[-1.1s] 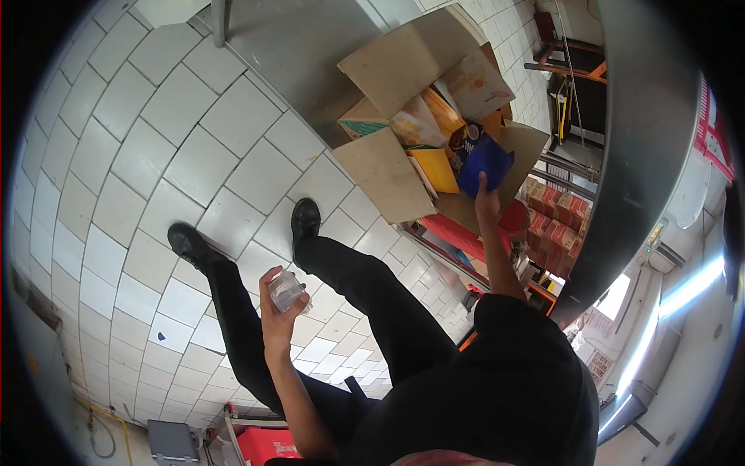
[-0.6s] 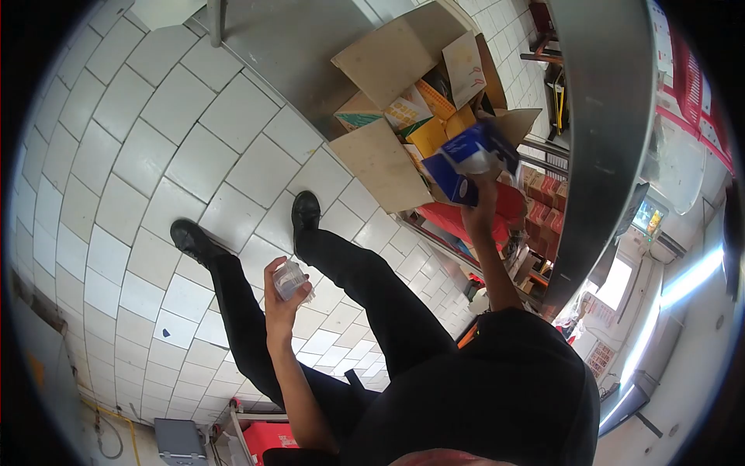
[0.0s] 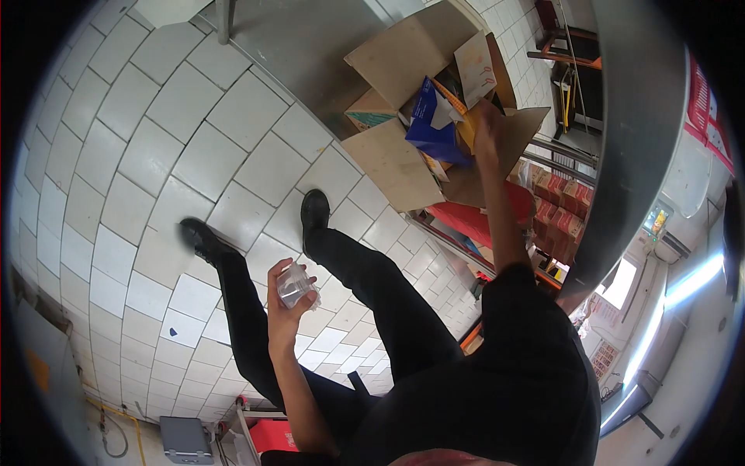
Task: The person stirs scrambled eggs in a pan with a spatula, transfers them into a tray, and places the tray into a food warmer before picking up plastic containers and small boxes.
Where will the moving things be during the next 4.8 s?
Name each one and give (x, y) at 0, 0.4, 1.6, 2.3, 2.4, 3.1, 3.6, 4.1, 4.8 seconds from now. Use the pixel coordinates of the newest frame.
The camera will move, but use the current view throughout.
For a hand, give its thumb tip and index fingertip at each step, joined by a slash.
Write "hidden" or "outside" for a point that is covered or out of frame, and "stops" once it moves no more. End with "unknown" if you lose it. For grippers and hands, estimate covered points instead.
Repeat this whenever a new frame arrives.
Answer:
small clear plastic containers: (296, 287) (281, 292) (284, 294) (217, 403) (187, 442) hidden hidden hidden hidden
flat blue box with colorful food print: hidden hidden (496, 128) (432, 155) (390, 177) hidden hidden hidden hidden
folded blue paper box: hidden hidden hidden (479, 122) (468, 139) hidden hidden hidden hidden
left hand: (318, 293)/(291, 262) (304, 300)/(272, 267) (303, 300)/(278, 270) (222, 407)/(204, 381) (186, 449)/(167, 416) unknown
right hand: (466, 109)/(473, 100) (424, 64)/(421, 60) (513, 125)/(502, 113) (461, 169)/(481, 149) (438, 191)/(461, 165) unknown

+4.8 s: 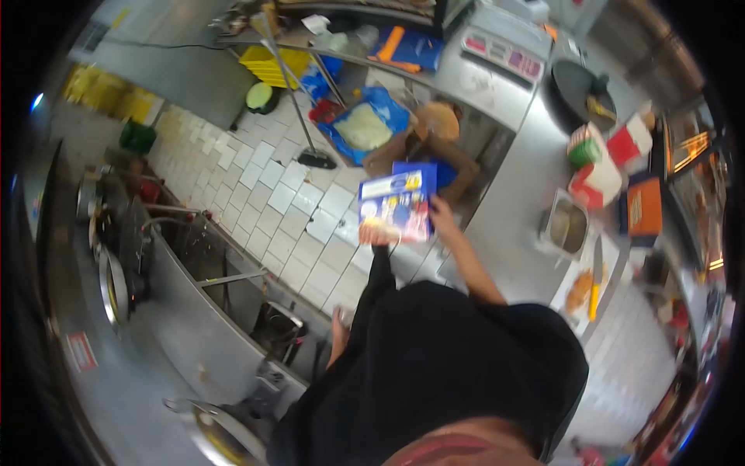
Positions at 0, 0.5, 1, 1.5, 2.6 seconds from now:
small clear plastic containers: (345, 316) (349, 153) (458, 81) (483, 69) (463, 66)
flat blue box with colorful food print: (393, 207) (487, 132) (534, 101) (526, 91) (520, 86)
folded blue paper box: (419, 178) (530, 137) (565, 114) (555, 119) (556, 152)
left hand: (338, 307)/(343, 305) (355, 149)/(352, 146) (466, 83)/(454, 73) (491, 77)/(480, 62) (467, 74)/(461, 58)
right hand: (423, 205)/(420, 195) (509, 151)/(520, 151) (547, 119)/(554, 121) (537, 118)/(549, 113) (537, 138)/(551, 130)

